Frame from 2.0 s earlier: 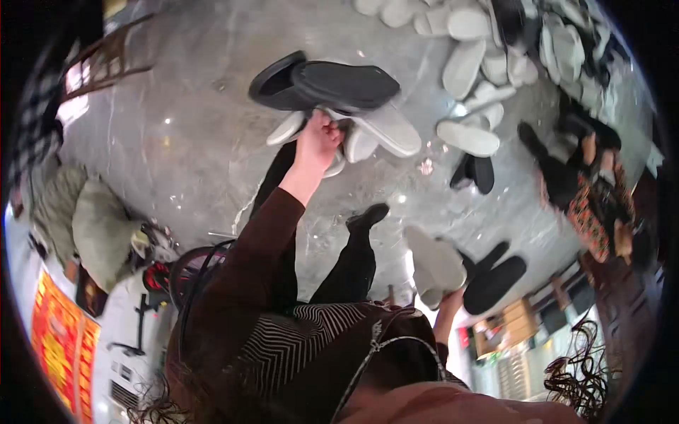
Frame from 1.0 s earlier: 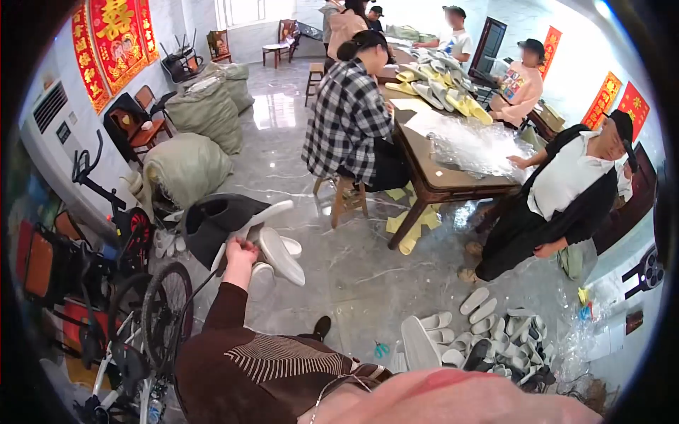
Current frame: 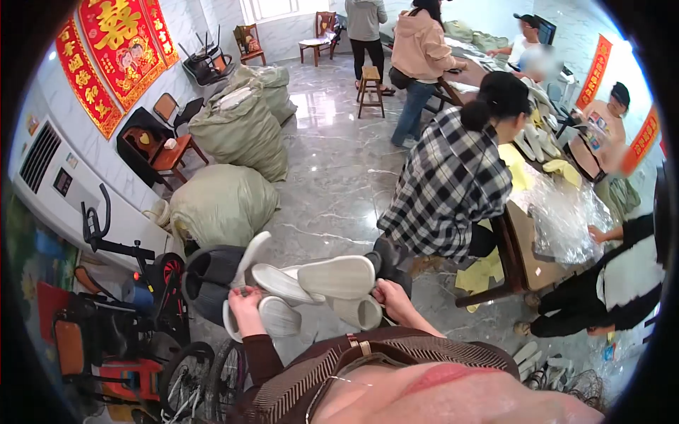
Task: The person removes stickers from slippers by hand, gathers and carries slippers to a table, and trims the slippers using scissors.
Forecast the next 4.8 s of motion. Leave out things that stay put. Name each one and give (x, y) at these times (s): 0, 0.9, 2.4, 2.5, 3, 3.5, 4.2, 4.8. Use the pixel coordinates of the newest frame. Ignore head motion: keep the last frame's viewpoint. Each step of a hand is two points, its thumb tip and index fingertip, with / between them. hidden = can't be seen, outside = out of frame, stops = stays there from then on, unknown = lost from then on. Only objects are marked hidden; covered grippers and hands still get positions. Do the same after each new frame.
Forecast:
bunch of black and white slippers: (244, 286) (236, 136) (312, 44) (315, 40) (334, 25) (353, 23) (407, 11) (430, 30)
bunch of black and white slippers: (355, 281) (354, 161) (364, 76) (364, 72) (371, 41) (404, 33) (456, 59) (466, 61)
left hand: (242, 289)/(240, 291) (224, 143)/(227, 143) (303, 44)/(304, 45) (309, 41)/(308, 42) (332, 27)/(328, 26) (346, 20)/(346, 20) (403, 7)/(405, 7) (429, 28)/(433, 30)
right hand: (380, 283)/(380, 292) (352, 117)/(351, 123) (365, 43)/(366, 47) (367, 41)/(369, 44) (379, 21)/(379, 24) (410, 20)/(408, 20) (446, 34)/(444, 34) (442, 36)/(441, 35)

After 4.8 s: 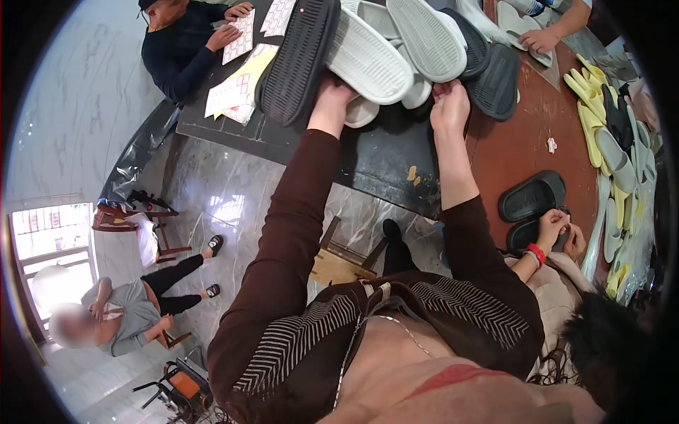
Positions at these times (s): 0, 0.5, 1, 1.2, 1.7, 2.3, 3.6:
bunch of black and white slippers: (329, 58) (361, 58) (352, 66) (348, 68) (348, 68) (348, 68) hidden
bunch of black and white slippers: (456, 48) (468, 68) (468, 68) (468, 68) (468, 68) (468, 68) hidden
left hand: (323, 56)/(343, 49) (357, 60)/(364, 62) (358, 85)/(355, 81) (353, 108)/(351, 102) (309, 256)/(312, 252) (340, 327)/(340, 321) unknown
right hand: (455, 79)/(447, 77) (457, 101)/(461, 93) (446, 112)/(452, 103) (459, 122)/(459, 112) (430, 188)/(431, 186) (397, 360)/(399, 358) (429, 416)/(427, 417)

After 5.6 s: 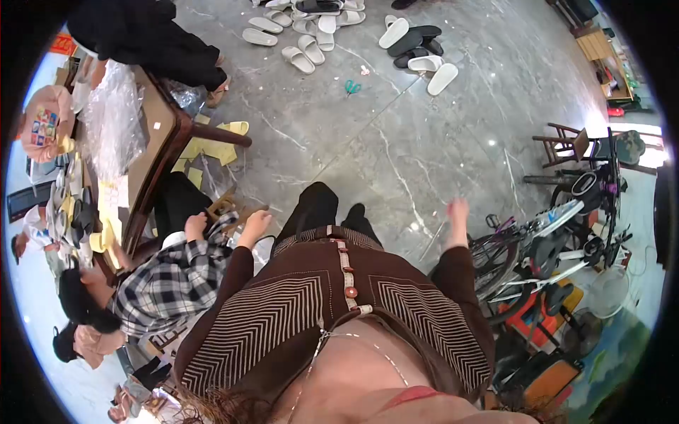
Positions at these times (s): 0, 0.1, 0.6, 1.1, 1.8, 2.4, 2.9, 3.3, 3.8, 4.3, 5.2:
teal-handled scissors: (351, 88) (351, 88) (351, 88) (351, 88) (351, 88) (349, 88) (371, 94) (422, 104) (463, 74) (456, 75) (440, 87)
pair of white slippers: hidden hidden (390, 72) (390, 72) (390, 72) (390, 72) (390, 72) (390, 72) (390, 72) (390, 72) (384, 94)
pair of white slippers: (435, 73) (435, 73) (435, 73) (435, 73) (435, 73) (435, 73) (435, 73) (435, 73) (435, 73) (433, 74) (422, 79)
left hand: (270, 215)/(269, 214) (275, 207)/(273, 206) (307, 68)/(305, 69) (366, 65)/(362, 70) (338, 81)/(336, 81) (341, 90)/(339, 88) (352, 91)/(351, 89) (378, 77)/(376, 76) (399, 70)/(390, 66) (399, 73)/(396, 73) (403, 92)/(401, 96)
right hand: (454, 197)/(451, 199) (455, 161)/(451, 162) (440, 155)/(439, 159) (468, 63)/(467, 66) (393, 69)/(394, 71) (352, 84)/(350, 83) (373, 92)/(378, 89) (418, 98)/(419, 99) (455, 72)/(459, 76) (446, 72)/(449, 72) (429, 84)/(434, 83)

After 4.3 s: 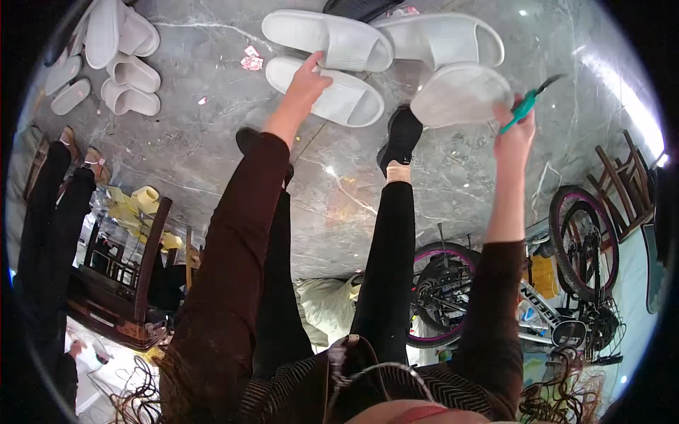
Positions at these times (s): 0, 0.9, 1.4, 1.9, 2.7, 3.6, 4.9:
teal-handled scissors: (526, 104) (451, 168) (443, 210) (296, 270) (449, 48) (464, 51) outside
pair of white slippers: (327, 66) (310, 91) (258, 101) (258, 167) (153, 157) (212, 113) (220, 102)
pair of white slippers: (454, 74) (410, 114) (403, 147) (321, 208) (355, 34) (390, 56) (240, 149)
left hand: (331, 78)/(327, 62) (354, 117)/(351, 115) (296, 128)/(301, 126) (291, 210)/(311, 200) (170, 190)/(172, 182) (219, 144)/(225, 136) (217, 171)/(237, 154)
right hand: (497, 102)/(510, 92) (418, 168)/(440, 156) (439, 230)/(451, 209) (310, 284)/(288, 272) (417, 66)/(429, 60) (439, 49)/(446, 54) outside

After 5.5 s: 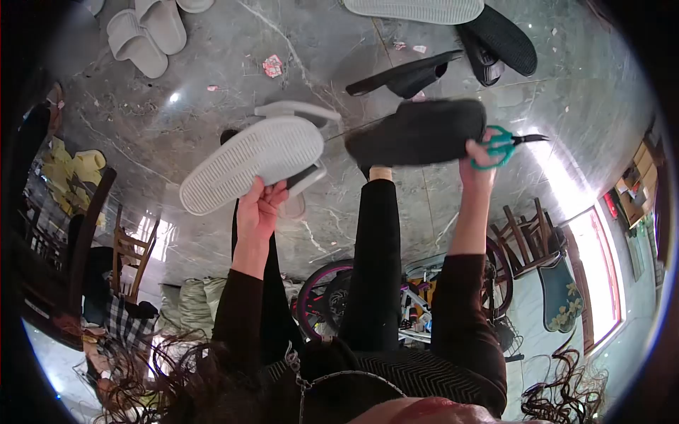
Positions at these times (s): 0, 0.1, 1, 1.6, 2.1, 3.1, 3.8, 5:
teal-handled scissors: (503, 144) (504, 170) (368, 121) (478, 25) outside (424, 35) hidden (204, 389)
pair of white slippers: (281, 143) (265, 123) (270, 88) (241, 115) (202, 134) (195, 141) outside hidden
pair of white slippers: (253, 165) (240, 158) (263, 122) (213, 161) (186, 190) (190, 183) outside (263, 394)
pair of black slippers: (414, 111) (417, 156) (331, 180) (271, 216) (251, 230) (260, 224) outside (244, 378)
pair of white slippers: (414, 10) (414, 10) (414, 10) (414, 10) outside (348, 71) hidden (217, 381)
left hand: (257, 177)/(265, 175) (252, 166)/(261, 165) (280, 135)/(289, 131) (204, 189)/(226, 178) (179, 221)/(195, 205) (192, 205)/(212, 195) outside (262, 394)/(255, 391)
right hand: (471, 141)/(483, 132) (464, 180)/(479, 162) (340, 144)/(350, 131) (457, 21)/(464, 19) outside (407, 51)/(416, 44) (288, 388)/(280, 381) (210, 388)/(209, 387)

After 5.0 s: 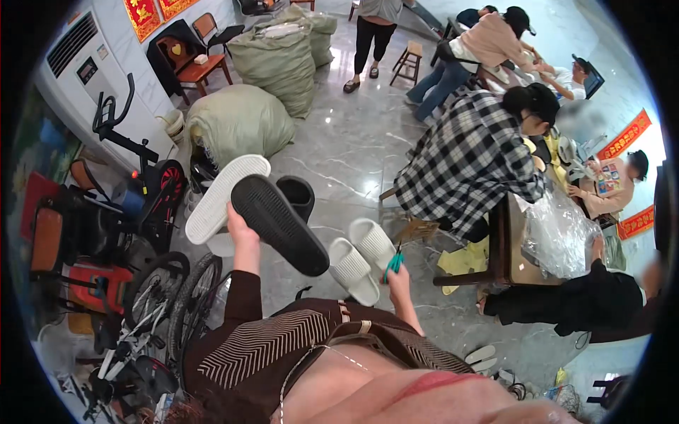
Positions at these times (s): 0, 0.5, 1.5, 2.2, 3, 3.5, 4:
teal-handled scissors: (396, 261) (383, 144) (426, 74) (423, 47) (425, 22) (442, 19) (454, 12)
pair of white slippers: (223, 196) (253, 107) (356, 53) (385, 24) (372, 8) (373, 0) outside
pair of black slippers: (281, 217) (299, 121) (381, 68) (401, 37) (385, 18) (384, 10) (401, 7)
pair of white slippers: (363, 260) (372, 155) (415, 79) (416, 53) (417, 27) (432, 21) (443, 14)
left hand: (229, 200)/(243, 191) (256, 106)/(265, 99) (361, 55)/(367, 55) (387, 26)/(391, 26) (373, 9)/(375, 10) (375, 0)/(376, 2) outside
right hand: (386, 270)/(388, 268) (377, 147)/(378, 147) (420, 74)/(422, 74) (420, 48)/(421, 48) (421, 22)/(422, 23) (438, 18)/(439, 19) (450, 12)/(452, 12)

